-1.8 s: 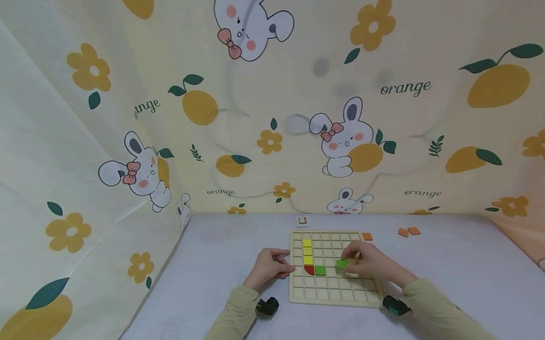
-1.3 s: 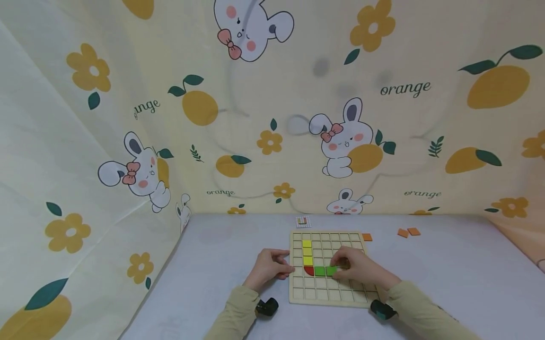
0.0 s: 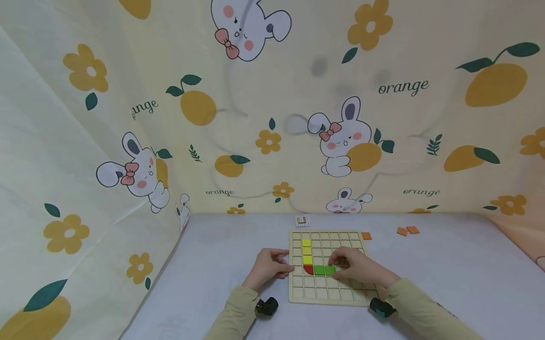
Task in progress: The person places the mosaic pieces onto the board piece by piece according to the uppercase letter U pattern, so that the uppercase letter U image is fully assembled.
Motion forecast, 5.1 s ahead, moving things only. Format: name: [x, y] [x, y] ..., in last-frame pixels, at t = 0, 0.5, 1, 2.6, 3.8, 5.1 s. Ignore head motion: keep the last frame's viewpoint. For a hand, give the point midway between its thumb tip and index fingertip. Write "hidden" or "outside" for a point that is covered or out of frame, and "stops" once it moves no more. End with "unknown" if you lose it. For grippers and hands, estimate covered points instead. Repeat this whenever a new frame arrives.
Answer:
red quarter-circle tile: hidden hidden hidden [409, 294] [400, 278] [342, 269]
right hand: [335, 269] [336, 269] [358, 264] [410, 293] [402, 275] [347, 264]

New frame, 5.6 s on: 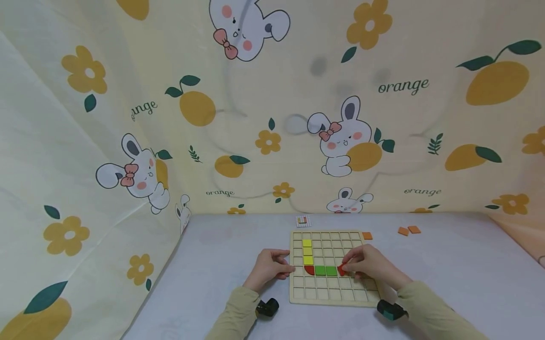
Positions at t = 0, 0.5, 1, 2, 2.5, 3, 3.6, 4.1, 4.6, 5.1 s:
orange square tile: [368, 236] [368, 236] [368, 236] [368, 236] [368, 235] [368, 236] [373, 235] [355, 242] [342, 255] [341, 261]
right hand: [346, 266] [346, 268] [347, 266] [371, 236] [371, 234] [371, 235] [374, 234] [358, 241] [345, 255] [343, 258]

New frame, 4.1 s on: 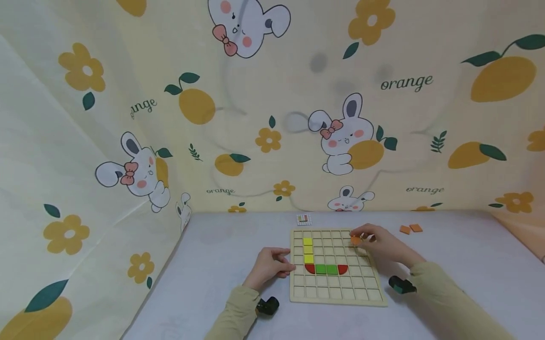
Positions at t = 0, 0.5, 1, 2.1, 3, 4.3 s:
orange square tile: [356, 241] [343, 254] [342, 259] stops
right hand: [359, 239] [346, 254] [344, 257] [344, 256] [396, 233] [405, 239]

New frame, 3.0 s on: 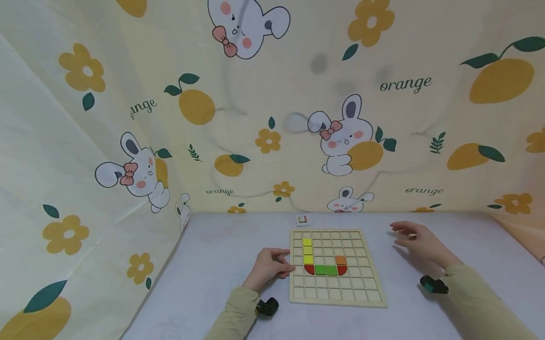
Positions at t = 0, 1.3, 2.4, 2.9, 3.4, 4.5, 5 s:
orange square tile: hidden [401, 239] [377, 242] [351, 247] [341, 251] stops
right hand: [395, 234] [404, 240] [379, 241] [355, 246] [344, 249] [342, 248] [357, 238]

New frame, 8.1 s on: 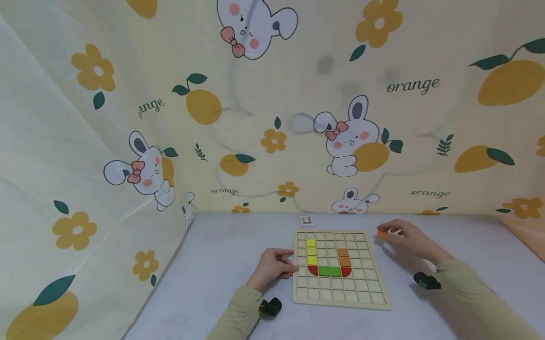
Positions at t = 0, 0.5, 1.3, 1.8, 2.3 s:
orange square tile: [382, 234] [352, 239] [342, 244] [342, 244] hidden
right hand: [385, 233] [356, 239] [345, 242] [345, 242] unknown

